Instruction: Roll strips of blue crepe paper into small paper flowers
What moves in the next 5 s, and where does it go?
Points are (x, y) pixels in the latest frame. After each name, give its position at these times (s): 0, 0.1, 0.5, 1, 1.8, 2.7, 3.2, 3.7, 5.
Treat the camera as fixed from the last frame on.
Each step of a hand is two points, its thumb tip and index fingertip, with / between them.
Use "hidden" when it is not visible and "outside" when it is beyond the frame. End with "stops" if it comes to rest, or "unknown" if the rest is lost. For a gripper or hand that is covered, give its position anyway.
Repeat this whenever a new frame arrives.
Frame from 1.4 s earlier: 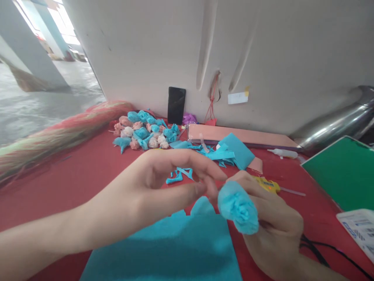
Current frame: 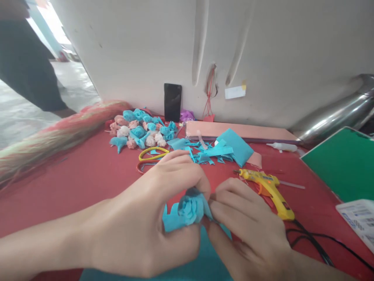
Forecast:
blue crepe paper flower: (192, 209) (191, 209) (189, 207) (188, 205) (189, 200) (194, 189) (200, 185) (197, 182) (185, 235)
left hand: (181, 209)/(198, 213) (180, 211)/(199, 213) (179, 210)/(198, 218) (186, 204)/(198, 212) (189, 201)/(199, 207) (191, 196)/(200, 194) (190, 188)/(199, 187) (195, 184)/(197, 185) (198, 209)/(187, 221)
right hand: (214, 209)/(207, 236) (210, 209)/(204, 232) (208, 208)/(195, 215) (206, 206)/(193, 208) (205, 203)/(194, 202) (210, 193)/(199, 197) (214, 190)/(202, 209) (214, 185)/(201, 183) (194, 219)/(179, 232)

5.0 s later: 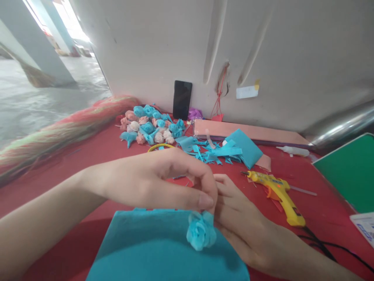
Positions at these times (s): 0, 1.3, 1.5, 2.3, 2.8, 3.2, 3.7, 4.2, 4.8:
blue crepe paper flower: (201, 230) (209, 219) (206, 223) (201, 233) (203, 232) (200, 225) (200, 224) (227, 195) (231, 193)
left hand: (216, 206)/(204, 217) (209, 193)/(224, 204) (210, 209)/(206, 217) (217, 208)/(205, 225) (219, 212)/(204, 226) (225, 212)/(218, 239) (228, 212)/(211, 227) (214, 202)/(257, 187) (235, 206)/(248, 188)
right hand: (210, 216)/(191, 228) (213, 206)/(205, 226) (212, 210)/(202, 227) (208, 216)/(195, 234) (212, 221)/(212, 257) (210, 218)/(227, 259) (212, 219)/(222, 261) (231, 196)/(216, 208) (233, 198)/(212, 203)

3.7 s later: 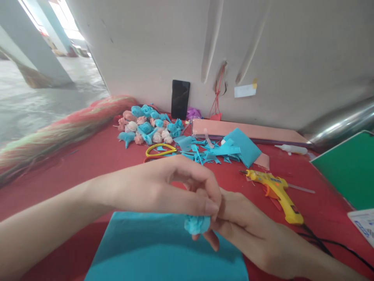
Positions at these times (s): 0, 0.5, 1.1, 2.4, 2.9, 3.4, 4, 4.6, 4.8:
blue crepe paper flower: (197, 224) (224, 195) (228, 192) (226, 184) (225, 186) (213, 201) (229, 217) (219, 187) (226, 179)
left hand: (224, 212)/(207, 227) (210, 202)/(252, 186) (232, 205)/(244, 187) (209, 190)/(227, 202) (213, 184)/(217, 206) (214, 165)/(216, 188) (230, 196)/(213, 207) (222, 187)/(227, 194) (229, 182)/(226, 188)
right hand: (209, 219)/(220, 260) (228, 195)/(214, 208) (230, 197)/(209, 202) (225, 197)/(214, 192) (224, 192)/(212, 201) (220, 193)/(203, 200) (218, 204)/(194, 208) (219, 189)/(223, 213) (220, 184)/(204, 202)

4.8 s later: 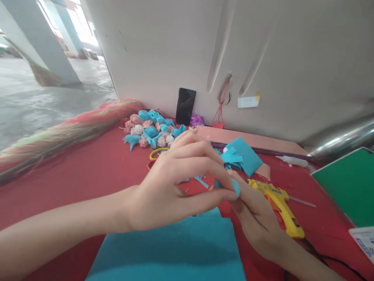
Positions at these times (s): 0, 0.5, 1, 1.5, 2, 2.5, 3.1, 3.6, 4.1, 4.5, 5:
blue crepe paper flower: (233, 187) (241, 171) (235, 178) (233, 181) (229, 180) (227, 178) (233, 173) (232, 176) (246, 207) (244, 210) (234, 202)
left hand: (235, 190)/(234, 196) (225, 175)/(231, 188) (233, 189)/(235, 195) (234, 192)/(235, 196) (234, 187)/(234, 190) (233, 182)/(234, 184) (230, 183)/(229, 189) (231, 183)/(222, 201) (238, 205)/(241, 205) (236, 211)/(242, 207) (240, 224)/(243, 196)
right hand: (225, 191)/(210, 209) (232, 179)/(219, 202) (227, 187)/(220, 215) (228, 191)/(226, 219) (219, 187)/(204, 194) (225, 190)/(211, 197) (219, 188)/(205, 197) (217, 191)/(205, 201) (231, 201)/(223, 222) (234, 202)/(210, 200) (234, 194)/(218, 202)

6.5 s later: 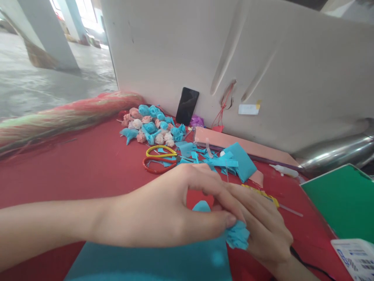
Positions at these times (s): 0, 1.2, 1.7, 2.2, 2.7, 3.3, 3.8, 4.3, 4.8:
blue crepe paper flower: (237, 234) (241, 256) (243, 264) (239, 255) (236, 241) (240, 239) (246, 227) (240, 236) (235, 232)
left hand: (230, 220)/(249, 234) (230, 229)/(225, 238) (239, 248)/(241, 255) (233, 248)/(231, 254) (228, 205)/(222, 226) (229, 214)/(228, 227) (234, 209)/(247, 222) (234, 219)/(238, 225) (232, 215)/(239, 226)

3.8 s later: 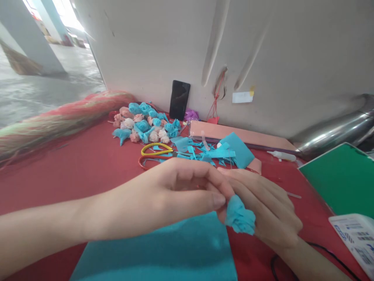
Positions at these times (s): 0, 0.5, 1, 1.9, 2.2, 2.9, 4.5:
blue crepe paper flower: (240, 215) (234, 225) (229, 221) (214, 202) (213, 191) (218, 156) (197, 216)
left hand: (226, 199)/(238, 210) (227, 208)/(230, 214) (225, 205)/(231, 215) (220, 183)/(224, 202) (214, 168)/(220, 186) (202, 208)/(213, 204) (158, 196)/(161, 198)
right hand: (227, 191)/(219, 183) (228, 198)/(217, 187) (226, 199)/(215, 188) (225, 191)/(212, 188) (227, 184)/(213, 183) (222, 162)/(215, 174) (208, 221)/(208, 239)

